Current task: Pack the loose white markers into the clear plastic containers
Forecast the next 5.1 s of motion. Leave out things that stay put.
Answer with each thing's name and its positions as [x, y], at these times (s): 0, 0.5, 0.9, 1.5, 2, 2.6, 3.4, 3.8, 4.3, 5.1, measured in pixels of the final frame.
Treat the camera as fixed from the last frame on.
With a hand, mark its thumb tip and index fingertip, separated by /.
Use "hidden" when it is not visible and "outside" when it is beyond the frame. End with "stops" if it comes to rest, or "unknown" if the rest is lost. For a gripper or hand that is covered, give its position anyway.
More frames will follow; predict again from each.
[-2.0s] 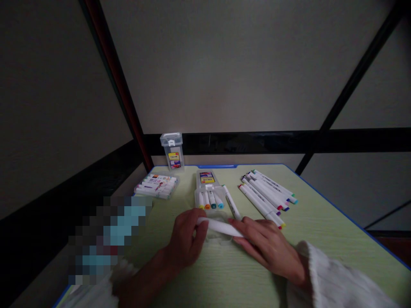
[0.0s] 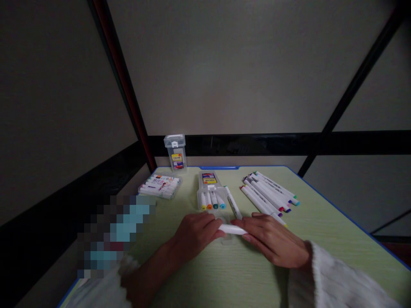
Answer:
white marker with pink ends: [230, 229] [227, 223] [227, 224] [227, 217] [229, 225] [229, 232] [236, 256] [232, 247] [231, 242] [228, 235]
left hand: [226, 235]/[220, 226] [219, 226]/[221, 221] [221, 228]/[221, 221] [218, 220]/[210, 213] [227, 232]/[211, 230] [229, 242]/[222, 231] [246, 276]/[244, 273] [240, 263]/[240, 261] [237, 246]/[237, 248] [233, 238]/[231, 243]
right hand: [242, 237]/[229, 229] [241, 231]/[226, 217] [240, 234]/[227, 219] [238, 222]/[244, 223] [239, 229]/[247, 230] [237, 233]/[240, 228] [231, 238]/[224, 227] [232, 241]/[219, 226] [232, 238]/[217, 222] [231, 237]/[216, 222]

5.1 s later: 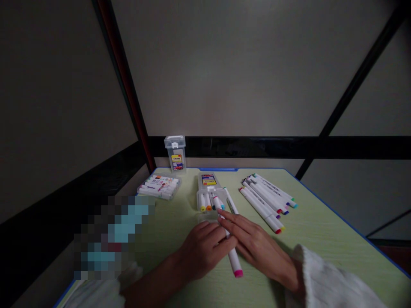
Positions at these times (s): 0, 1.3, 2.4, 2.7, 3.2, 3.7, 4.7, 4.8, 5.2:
white marker with pink ends: [227, 236] [226, 227] stops
left hand: [232, 239]/[230, 244] [237, 249]/[232, 232] [230, 245]/[230, 242] [231, 245]/[231, 242] [230, 245]/[230, 244] [230, 245]/[230, 244] [228, 245]/[230, 242] stops
right hand: [230, 238]/[216, 223] [231, 237]/[218, 222] [228, 239]/[217, 228] [228, 239]/[217, 228] [228, 239]/[219, 233] [229, 239]/[224, 239] [231, 238]/[220, 232] stops

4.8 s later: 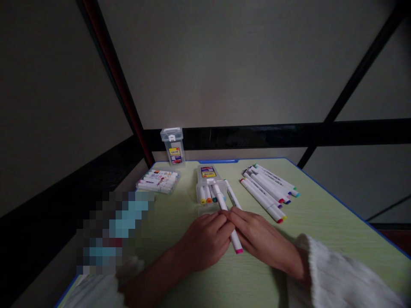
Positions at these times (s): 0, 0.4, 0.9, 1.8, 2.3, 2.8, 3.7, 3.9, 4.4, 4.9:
white marker with pink ends: [227, 219] [227, 219] [227, 219] [228, 219] [228, 218] [228, 218] [228, 219] [228, 219] [225, 212] [225, 209]
left hand: [229, 235]/[231, 234] [228, 235]/[231, 234] [228, 236]/[230, 235] [229, 237]/[232, 234] [229, 236]/[231, 234] [229, 235]/[230, 234] [241, 255]/[240, 245] [241, 250]/[238, 244] [234, 234]/[231, 236] [234, 232]/[232, 232]
right hand: [231, 229]/[222, 226] [231, 230]/[222, 225] [231, 230]/[221, 225] [232, 229]/[220, 223] [233, 230]/[219, 221] [231, 229]/[221, 224] [238, 233]/[218, 218] [236, 231]/[217, 219] [230, 232]/[215, 214] [232, 230]/[216, 210]

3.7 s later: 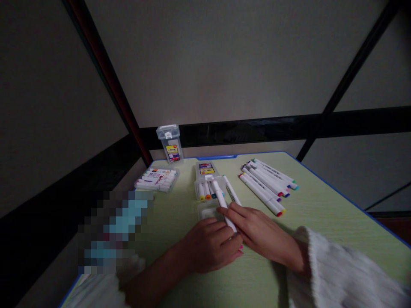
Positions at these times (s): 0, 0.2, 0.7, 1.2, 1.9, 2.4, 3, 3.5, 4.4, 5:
white marker with pink ends: [227, 215] [227, 215] [224, 207] stops
left hand: [240, 249]/[239, 240] [240, 245]/[237, 239] [233, 230]/[231, 231] [233, 227]/[231, 228] [231, 227]/[234, 224] [231, 229]/[234, 226] [230, 227]/[235, 223] [229, 230]/[235, 224] [228, 234]/[235, 224] [228, 235]/[235, 225]
right hand: [238, 228]/[217, 214] [235, 227]/[217, 215] [230, 227]/[214, 211] [232, 226]/[215, 206] stops

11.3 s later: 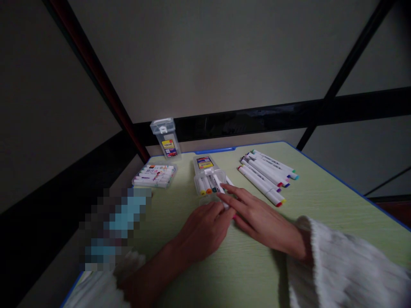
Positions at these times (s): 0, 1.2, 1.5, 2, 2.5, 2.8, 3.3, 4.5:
white marker with pink ends: [223, 198] [218, 193] [219, 193] [218, 193] [216, 192] [216, 192] [217, 195] [215, 187]
left hand: [227, 221]/[234, 214] [226, 214]/[228, 207] [224, 214]/[226, 208] [223, 213]/[224, 211] [223, 212]/[223, 210] [222, 211]/[223, 210] [222, 213]/[225, 210] [217, 214]/[220, 190]
right hand: [234, 213]/[217, 196] [229, 216]/[224, 206] [228, 218]/[226, 217] [230, 219]/[226, 218] [231, 220]/[226, 219] [231, 219]/[227, 219] [231, 218]/[228, 221] [228, 224]/[226, 227]

